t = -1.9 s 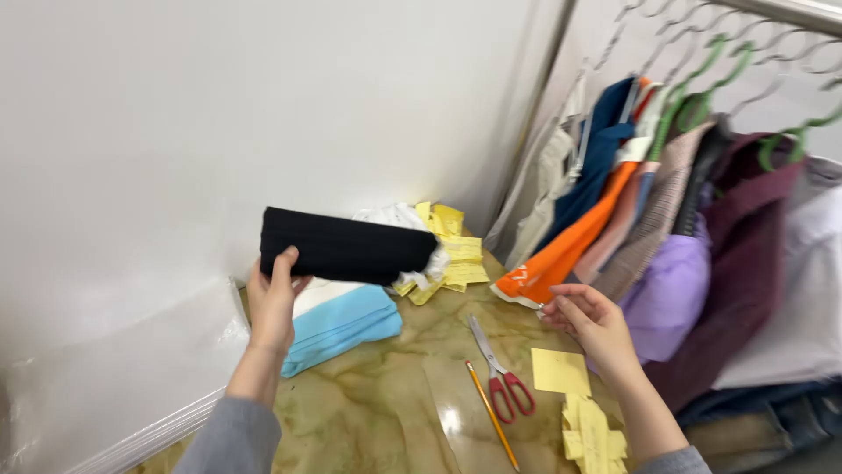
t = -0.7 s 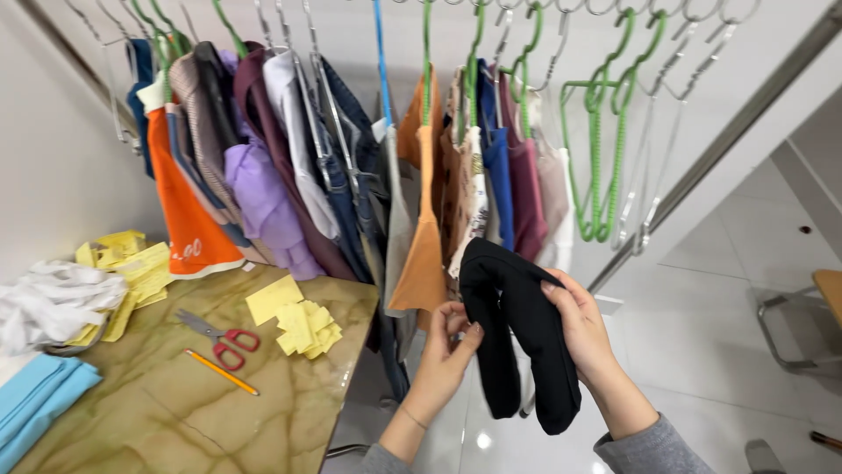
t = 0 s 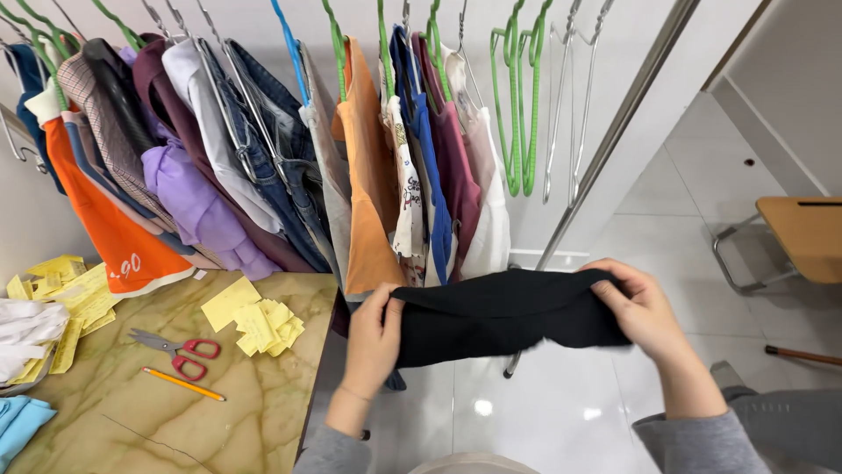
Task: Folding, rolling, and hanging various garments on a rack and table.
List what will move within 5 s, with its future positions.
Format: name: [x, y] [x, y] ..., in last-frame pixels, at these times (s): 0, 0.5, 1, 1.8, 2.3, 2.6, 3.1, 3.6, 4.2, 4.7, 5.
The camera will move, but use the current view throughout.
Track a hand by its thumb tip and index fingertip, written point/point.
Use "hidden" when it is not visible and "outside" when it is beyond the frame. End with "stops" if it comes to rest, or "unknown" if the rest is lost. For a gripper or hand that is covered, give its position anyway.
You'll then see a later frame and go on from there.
black printed T-shirt: [507, 316] [497, 326] [478, 331] [445, 318] [526, 382] [530, 394] [495, 390] [495, 380] [519, 337] [444, 311] [455, 344]
green plastic hanger: [531, 112] [531, 112] [531, 112] [531, 112] [531, 112] [531, 112] [531, 112] [531, 112] [531, 112] [531, 58] [547, 114]
left hand: [398, 296]/[406, 303] [383, 289]/[389, 300] [508, 442]/[453, 364] [417, 267]/[431, 271] [542, 404]/[492, 312] [501, 397]/[505, 335] [469, 353]/[479, 330] [428, 354]/[433, 361] [414, 270]/[433, 262] [420, 257]/[426, 264] [435, 264]/[443, 269]
right hand: [595, 281]/[579, 276] [604, 258]/[594, 267] [495, 240]/[476, 241] [529, 456]/[515, 344] [507, 317]/[506, 325] [514, 329]/[495, 331] [533, 366]/[516, 335] [551, 308]/[540, 312] [567, 211]/[571, 209] [524, 106]/[535, 112] [564, 188]/[569, 202]

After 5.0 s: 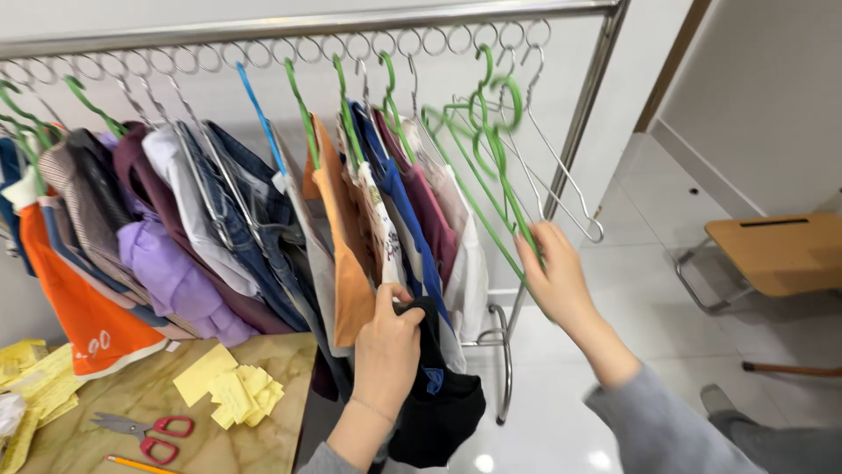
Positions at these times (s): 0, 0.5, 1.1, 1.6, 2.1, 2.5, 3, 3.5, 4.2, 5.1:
black printed T-shirt: [434, 402] [476, 395] [408, 364] [432, 460] [387, 425] [417, 425] [541, 408] [611, 408] [492, 242] [498, 243]
green plastic hanger: [495, 178] [662, 403] [561, 406] [582, 463] [464, 377] [483, 354] [662, 331] [705, 317] [461, 115] hidden
left hand: [409, 321]/[417, 326] [438, 335]/[450, 322] [496, 369]/[510, 356] [452, 402]/[397, 413] [366, 388]/[322, 398] [387, 372]/[355, 388] [467, 392]/[440, 336] [509, 348]/[474, 301] [499, 259]/[465, 226] [221, 461]/[218, 439]
right hand: [520, 240]/[526, 252] outside/[693, 443] [589, 470]/[568, 430] [671, 439]/[576, 444] [538, 428]/[532, 400] [529, 381]/[536, 371] [681, 344]/[686, 343] [741, 362]/[744, 345] [468, 142]/[465, 148] [303, 341]/[297, 340]

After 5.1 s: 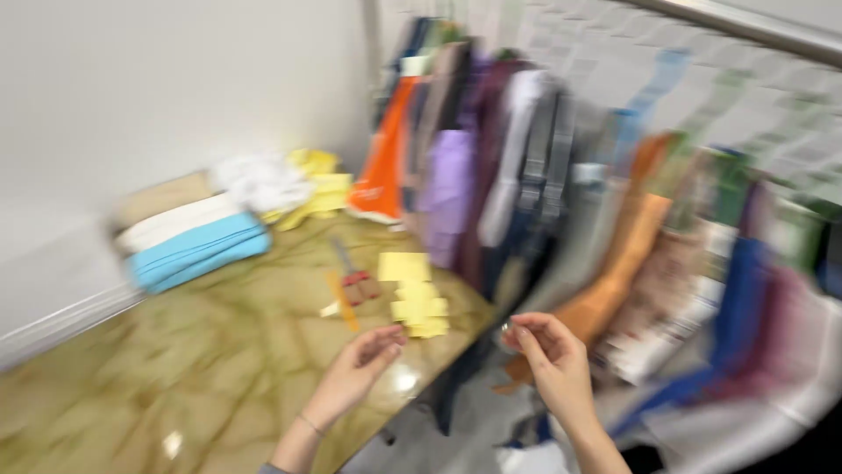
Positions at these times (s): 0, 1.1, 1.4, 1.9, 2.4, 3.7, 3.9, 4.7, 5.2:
light blue polo shirt: [200, 252] [212, 250] [226, 295] [410, 318] outside outside outside outside outside
left hand: [396, 351]/[402, 332] [215, 303]/[185, 280] [234, 349]/[209, 341] [404, 374]/[405, 323] outside outside [542, 441]/[563, 430] outside/[568, 424] outside
right hand: [520, 330]/[514, 324] [363, 259]/[361, 257] [351, 328]/[354, 321] [415, 432]/[443, 368] outside outside outside outside outside

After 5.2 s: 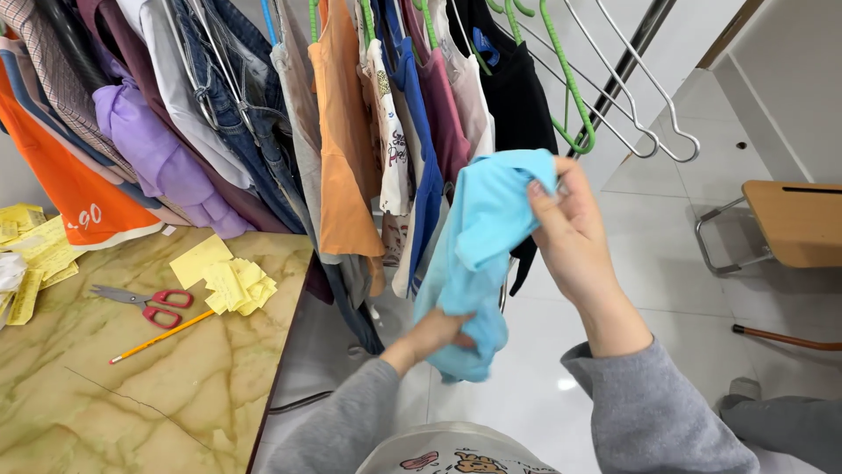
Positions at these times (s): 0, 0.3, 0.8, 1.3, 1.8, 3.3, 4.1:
light blue polo shirt: [480, 257] [462, 326] [452, 299] [526, 367] [479, 289] [524, 300] [486, 321]
green plastic hanger: [559, 72] [559, 72] [559, 72] [559, 72] [539, 26] [604, 322] [648, 281]
left hand: [495, 310]/[485, 322] [432, 240]/[450, 231] [382, 221]/[393, 209] [498, 311]/[504, 216] [482, 183]/[497, 165] [562, 269]/[555, 251] [488, 247]/[466, 248]
right hand: [541, 187]/[536, 172] [466, 397]/[491, 300] [509, 278]/[505, 281] [496, 265]/[505, 266] [549, 106]/[570, 93] [649, 409]/[635, 396] [557, 369]/[569, 375]

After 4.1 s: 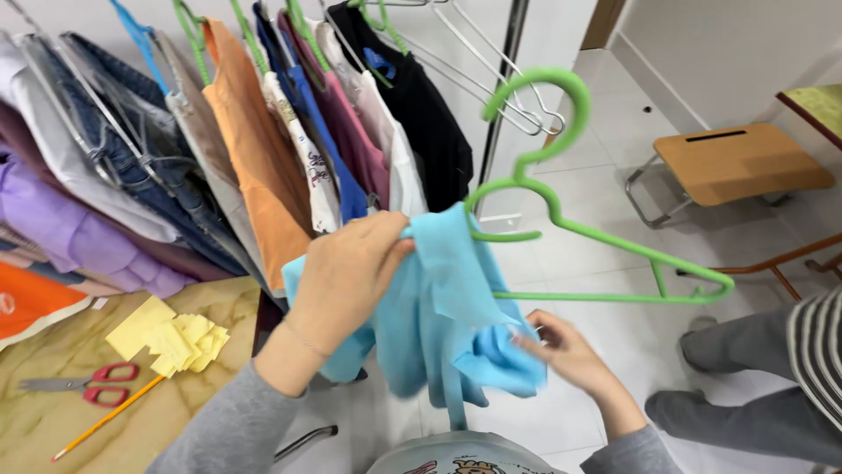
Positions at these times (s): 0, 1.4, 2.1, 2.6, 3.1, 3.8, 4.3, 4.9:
light blue polo shirt: [434, 309] [579, 312] [510, 261] [440, 140] [416, 110] hidden hidden hidden
green plastic hanger: [553, 237] [690, 248] [509, 181] outside [425, 7] stops
left hand: [410, 239]/[391, 244] [452, 242]/[447, 239] [476, 177]/[451, 184] [429, 99]/[410, 113] [451, 193]/[463, 185] outside outside outside
right hand: [513, 339]/[525, 342] [757, 304]/[765, 285] [532, 265]/[530, 260] [442, 62]/[450, 71] [433, 163]/[445, 125] [197, 293]/[189, 296] outside outside

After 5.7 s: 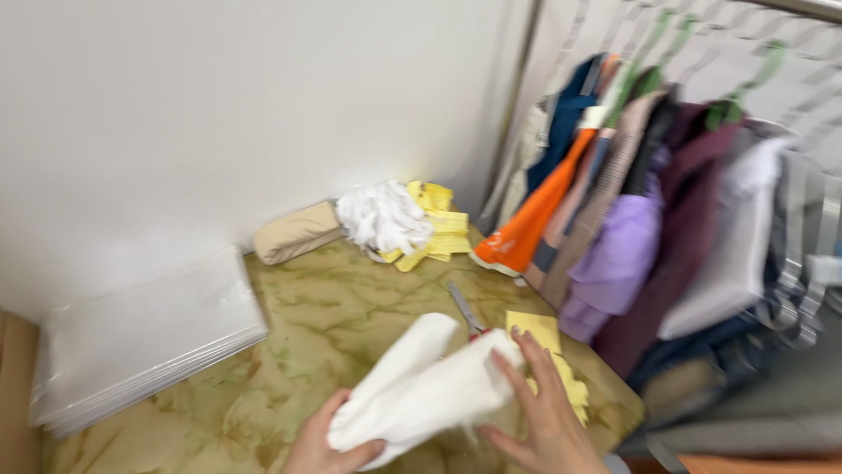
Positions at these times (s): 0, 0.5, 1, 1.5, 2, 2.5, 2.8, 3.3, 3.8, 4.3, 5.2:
white garment: [428, 388] outside outside outside outside outside outside outside outside outside outside
left hand: [378, 447]/[359, 397] outside outside outside outside outside outside outside outside outside outside
right hand: [479, 429]/[495, 355] outside outside outside outside outside outside outside outside outside outside

